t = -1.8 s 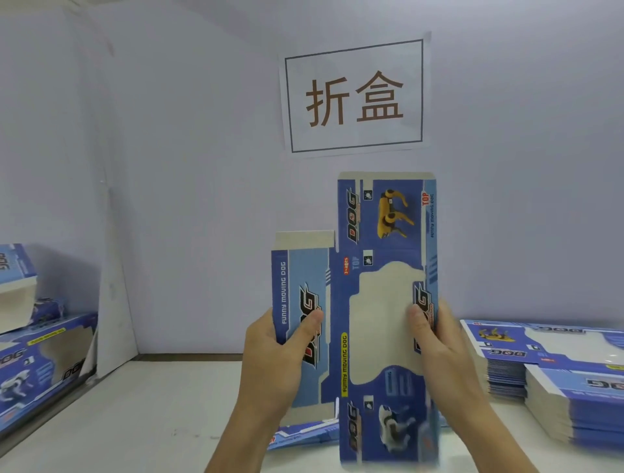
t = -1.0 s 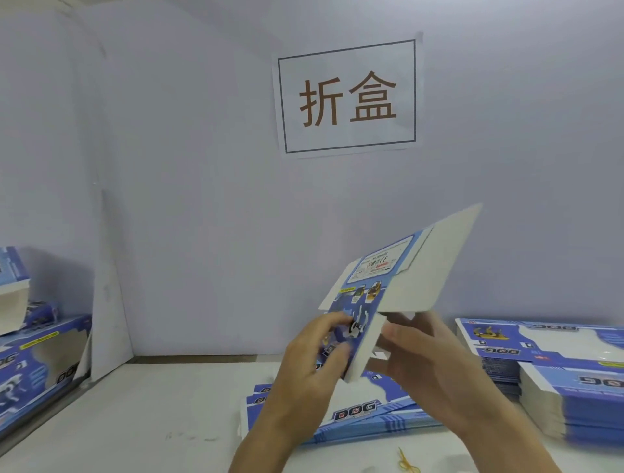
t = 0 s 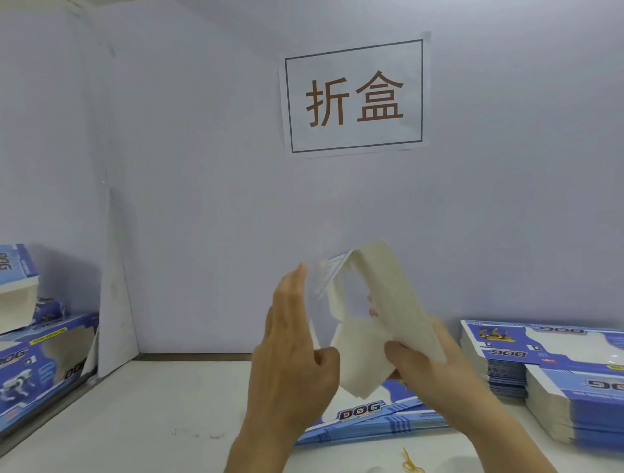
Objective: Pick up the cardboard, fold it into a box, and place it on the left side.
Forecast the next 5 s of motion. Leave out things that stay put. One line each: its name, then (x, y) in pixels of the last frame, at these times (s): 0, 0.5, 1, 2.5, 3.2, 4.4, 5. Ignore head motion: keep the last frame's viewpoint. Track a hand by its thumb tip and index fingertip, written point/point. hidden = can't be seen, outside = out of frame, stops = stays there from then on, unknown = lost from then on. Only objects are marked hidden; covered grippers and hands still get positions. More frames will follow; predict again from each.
blue robot dog cardboard box: (361, 322) (347, 337) (339, 332) (377, 356) (370, 362) (364, 375) (360, 376)
left hand: (324, 350)/(309, 266) (313, 337)/(308, 262) (302, 334)/(299, 277) (373, 338)/(338, 287) (357, 326)/(334, 296) (297, 308)/(312, 297) (303, 282)/(300, 262)
right hand: (389, 345)/(362, 318) (370, 352)/(360, 369) (354, 318)/(352, 293) (396, 312)/(398, 293) (390, 313)/(420, 258) (392, 304)/(378, 292) (390, 296)/(372, 266)

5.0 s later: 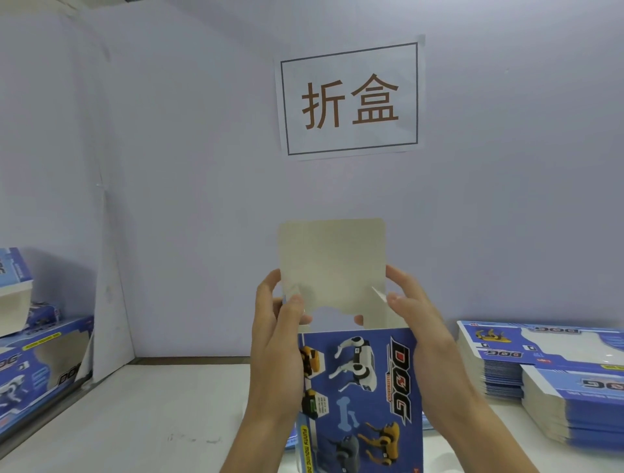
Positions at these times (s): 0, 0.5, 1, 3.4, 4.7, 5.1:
blue robot dog cardboard box: (357, 378) (358, 384) (358, 386) (377, 402) (373, 362) (362, 377)
left hand: (299, 284)/(296, 265) (294, 292)/(304, 299) (302, 324)/(312, 300) (280, 316)/(270, 309) (346, 319)/(327, 284) (295, 312)/(305, 310)
right hand: (386, 298)/(368, 268) (401, 295)/(383, 297) (394, 321)/(381, 288) (377, 339)/(357, 345) (393, 299)/(385, 274) (385, 297)/(384, 292)

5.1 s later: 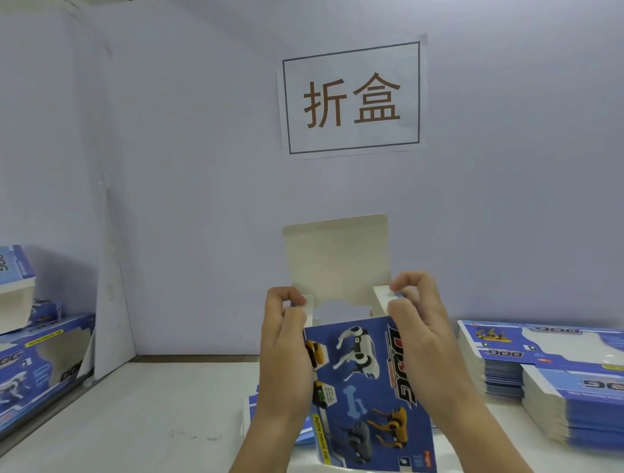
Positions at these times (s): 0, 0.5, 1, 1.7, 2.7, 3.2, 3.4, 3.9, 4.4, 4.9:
blue robot dog cardboard box: (363, 375) (358, 385) (358, 380) (361, 378) (357, 379) (316, 320) (291, 305) (330, 275) (347, 323) (357, 382)
left hand: (296, 310)/(307, 309) (286, 298)/(316, 291) (300, 299)/(309, 282) (315, 305)/(325, 297) (340, 330)/(335, 316) (253, 293)/(241, 285) (225, 298)/(219, 308) (282, 304)/(284, 314) (293, 307)/(274, 284) (335, 324)/(314, 284)
right hand: (387, 296)/(385, 291) (412, 289)/(383, 298) (401, 285)/(378, 282) (389, 312)/(387, 308) (378, 333)/(377, 323) (357, 314)/(368, 285) (352, 316)/(345, 303) (354, 307)/(372, 287) (371, 327)/(400, 272) (364, 328)/(386, 275)

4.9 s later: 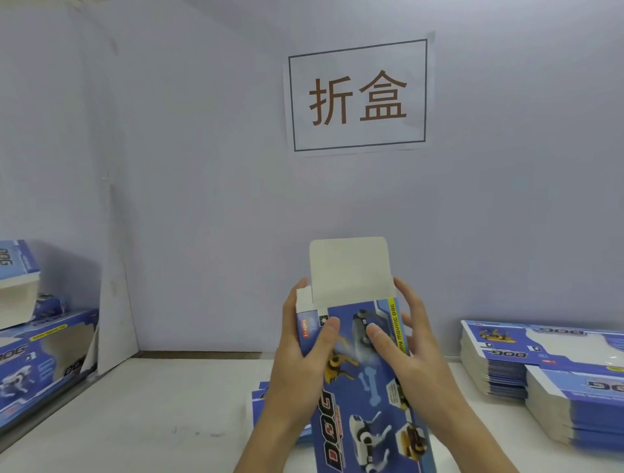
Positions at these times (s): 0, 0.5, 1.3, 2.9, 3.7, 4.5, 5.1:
blue robot dog cardboard box: (363, 380) (347, 393) (352, 401) (350, 402) (371, 351) (303, 241) (22, 248)
blue robot dog cardboard box: (259, 412) (259, 412) (259, 412) (259, 412) (259, 412) (259, 412) (343, 393)
left hand: (342, 322)/(320, 282) (294, 318)/(315, 348) (304, 321)/(309, 309) (324, 348)/(324, 325) (337, 373)/(323, 336) (252, 275)/(271, 268) (326, 424)/(321, 392)
right hand: (370, 326)/(393, 273) (367, 316)/(353, 325) (374, 336)/(366, 320) (371, 345)/(368, 325) (457, 314)/(433, 307) (453, 386)/(435, 376) (423, 380)/(406, 377)

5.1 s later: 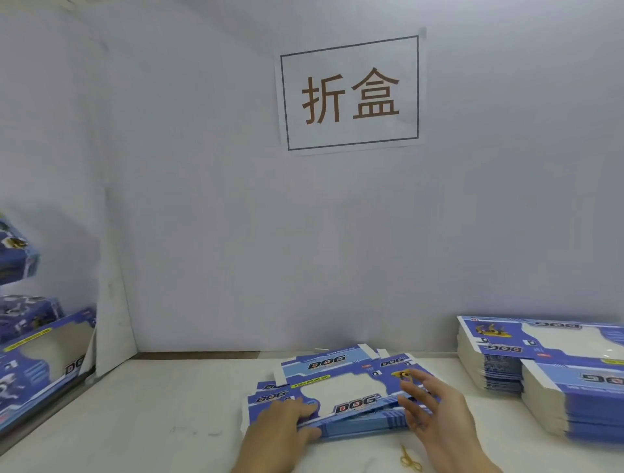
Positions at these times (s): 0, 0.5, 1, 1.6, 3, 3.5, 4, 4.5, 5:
blue robot dog cardboard box: (339, 390) (345, 350) (371, 357) (374, 309) (375, 302) (397, 328) (365, 363) (373, 363) (342, 367)
left hand: (322, 421)/(318, 390) (314, 372)/(317, 360) (366, 382)/(369, 367) (326, 332)/(312, 305) (364, 354)/(337, 308) (350, 330)/(329, 297) (369, 330)/(350, 298) (372, 326)/(346, 296) (333, 304)/(299, 259)
right hand: (418, 376)/(402, 373) (371, 358)/(366, 364) (401, 367)/(389, 356) (411, 316)/(405, 284) (330, 313)/(371, 279) (408, 304)/(410, 305) (372, 311)/(430, 266) (393, 300)/(434, 242) (350, 310)/(395, 245)

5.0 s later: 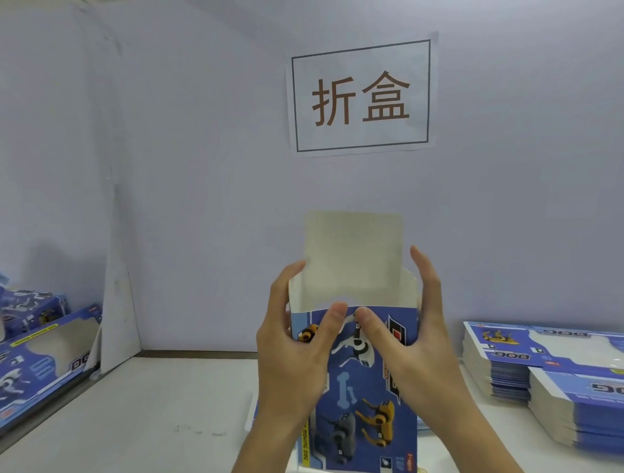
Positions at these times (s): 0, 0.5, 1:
left hand: (345, 307)/(311, 261) (348, 299)/(339, 301) (305, 310)/(324, 286)
right hand: (361, 313)/(407, 249) (398, 293)/(367, 290) (400, 312)/(384, 276)

